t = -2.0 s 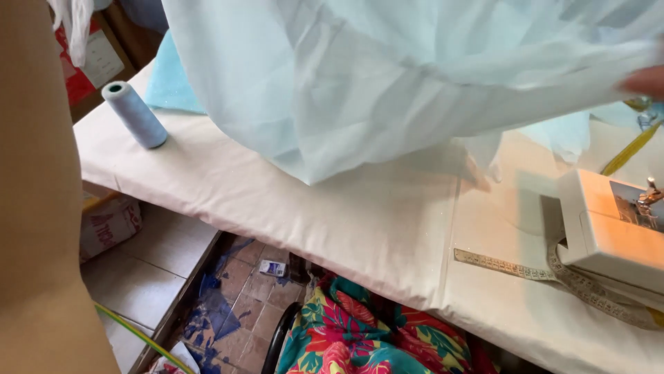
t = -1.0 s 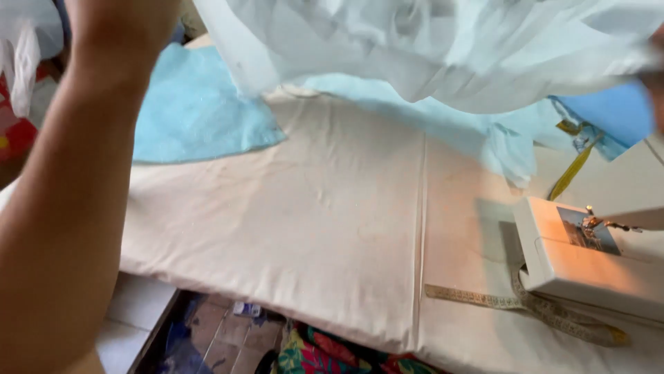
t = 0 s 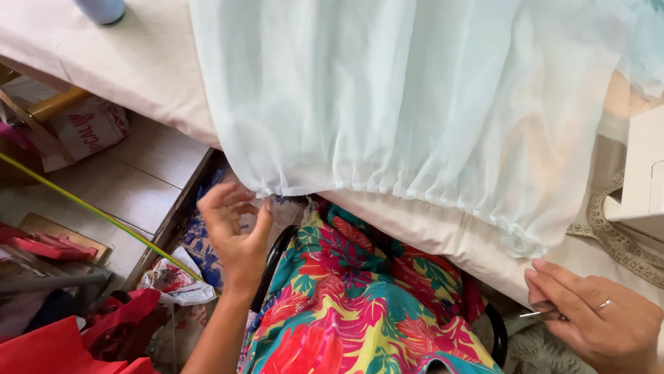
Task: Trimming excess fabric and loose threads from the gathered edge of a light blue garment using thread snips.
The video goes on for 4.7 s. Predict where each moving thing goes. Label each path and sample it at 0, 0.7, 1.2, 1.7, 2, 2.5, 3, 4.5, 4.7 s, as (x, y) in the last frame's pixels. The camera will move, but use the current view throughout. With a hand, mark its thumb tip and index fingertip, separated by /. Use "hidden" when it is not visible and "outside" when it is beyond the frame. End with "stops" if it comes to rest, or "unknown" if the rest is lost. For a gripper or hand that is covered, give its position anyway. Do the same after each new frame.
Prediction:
sheer light blue gathered garment: (405, 104) (396, 101) stops
dark blue thread snips: (547, 313) (452, 191) (435, 211) (426, 227) stops
left hand: (269, 205)/(244, 191) (382, 190)/(389, 194) (381, 183)/(383, 187) (385, 186)/(386, 191) (387, 184)/(385, 198) (392, 186)/(390, 203) (399, 183)/(397, 217) (392, 185)/(390, 207) (392, 185)/(392, 206)
right hand: (538, 289)/(530, 271) (460, 202)/(438, 183) (434, 174)/(407, 189) (410, 191)/(396, 214) (403, 190)/(395, 213) stops

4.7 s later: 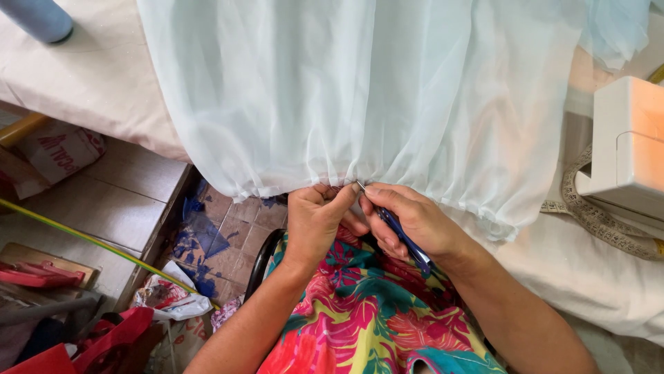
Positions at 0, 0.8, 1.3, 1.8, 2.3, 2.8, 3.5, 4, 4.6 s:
dark blue thread snips: (395, 225) (396, 224) (396, 224) (396, 225) (418, 227) (398, 195) (395, 191) (394, 184) (400, 226)
left hand: (362, 184)/(364, 206) (360, 186)/(360, 204) (360, 184)/(360, 203) (359, 185)/(358, 201) (354, 178)/(354, 200) (349, 181)/(347, 195) (350, 182)/(347, 199) (351, 182)/(350, 204) (356, 181)/(353, 204)
right hand: (370, 188)/(365, 213) (371, 188)/(365, 213) (371, 187)/(366, 212) (373, 188)/(366, 213) (415, 197)/(389, 206) (366, 183)/(377, 172) (361, 190)/(389, 181) (367, 183)/(386, 175) (387, 200)/(361, 210)

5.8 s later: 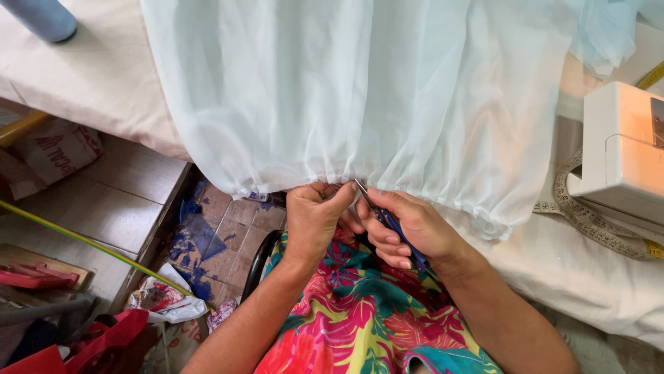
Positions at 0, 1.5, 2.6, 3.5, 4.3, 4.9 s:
dark blue thread snips: (390, 221) (389, 222) (384, 190) (432, 206) (399, 183) (428, 156)
left hand: (358, 184)/(355, 199) (357, 183)/(355, 203) (350, 180)/(344, 206) (345, 212)/(325, 225) (345, 199)/(349, 186) (348, 188)/(362, 148)
right hand: (374, 189)/(359, 217) (369, 188)/(360, 214) (367, 180)/(381, 179) (411, 207)/(404, 187) (377, 190)/(379, 164) (399, 164)/(396, 147)

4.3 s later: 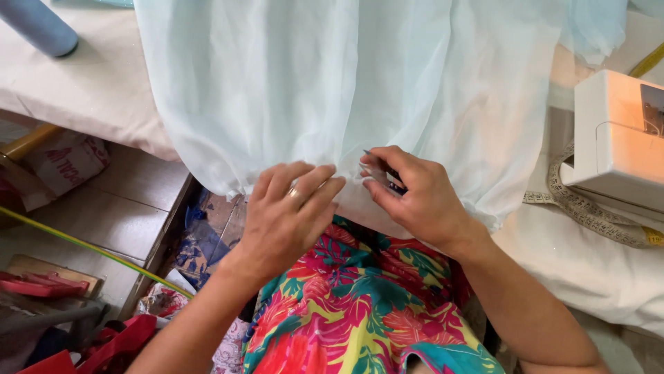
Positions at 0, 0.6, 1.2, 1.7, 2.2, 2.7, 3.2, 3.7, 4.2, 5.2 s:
sheer light blue gathered garment: (348, 102) (346, 92) (345, 91) (344, 86) stops
dark blue thread snips: (388, 177) (416, 149) (415, 149) (412, 160) (410, 174) (409, 179) stops
left hand: (335, 194)/(338, 181) (339, 184)/(351, 144) (319, 178)/(320, 131) (359, 145)/(363, 152) (358, 148)/(360, 158) (357, 148)/(359, 156) (358, 150)/(359, 160) stops
right hand: (367, 184)/(368, 159) (388, 158)/(385, 142) (388, 153)/(387, 137) (403, 170)/(371, 174) (386, 142)/(374, 182) (379, 155)/(378, 184) stops

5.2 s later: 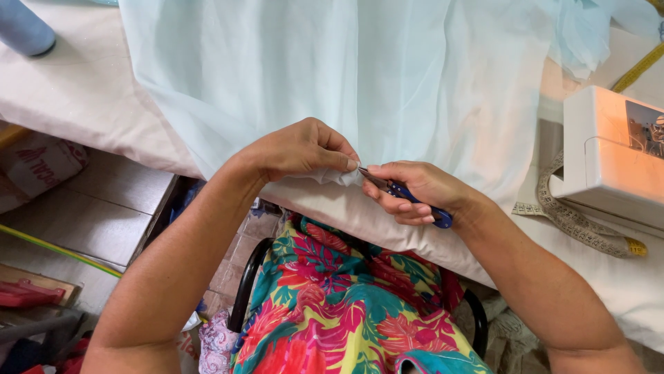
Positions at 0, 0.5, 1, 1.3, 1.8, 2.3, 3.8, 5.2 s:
dark blue thread snips: (403, 192) (402, 192) (402, 192) (402, 192) (402, 192) (403, 193) (398, 193) (404, 153)
right hand: (372, 170)/(376, 195) (373, 169)/(375, 193) (373, 169)/(375, 193) (373, 170)/(375, 193) (372, 168)/(375, 194) (373, 170)/(376, 195) (372, 166)/(372, 193) (364, 177)/(380, 146)

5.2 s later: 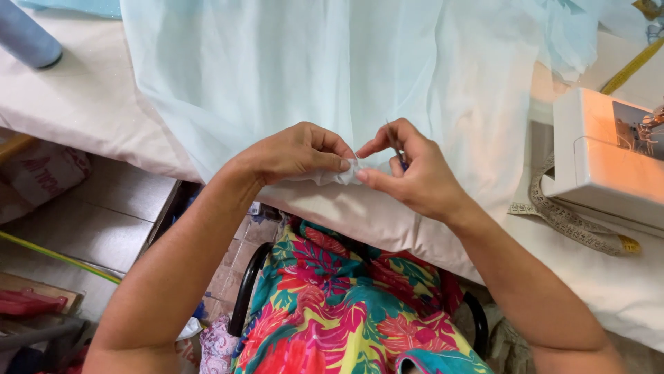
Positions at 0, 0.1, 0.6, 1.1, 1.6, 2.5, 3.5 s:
sheer light blue gathered garment: (334, 102) (338, 101) (340, 104) (338, 105) (338, 107) (336, 105) (345, 127)
dark blue thread snips: (399, 154) (395, 156) (400, 161) (396, 164) (394, 163) (394, 164) (539, 258)
left hand: (349, 168)/(353, 169) (349, 167)/(353, 163) (350, 179)/(347, 174) (346, 173)/(347, 171) (344, 175)/(345, 174) (334, 182)/(337, 173) (297, 249)/(298, 236)
right hand: (360, 178)/(376, 147) (360, 173)/(374, 152) (364, 169)/(375, 152) (362, 171)/(373, 155) (359, 174)/(370, 154) (358, 181)/(369, 157) (509, 256)/(509, 234)

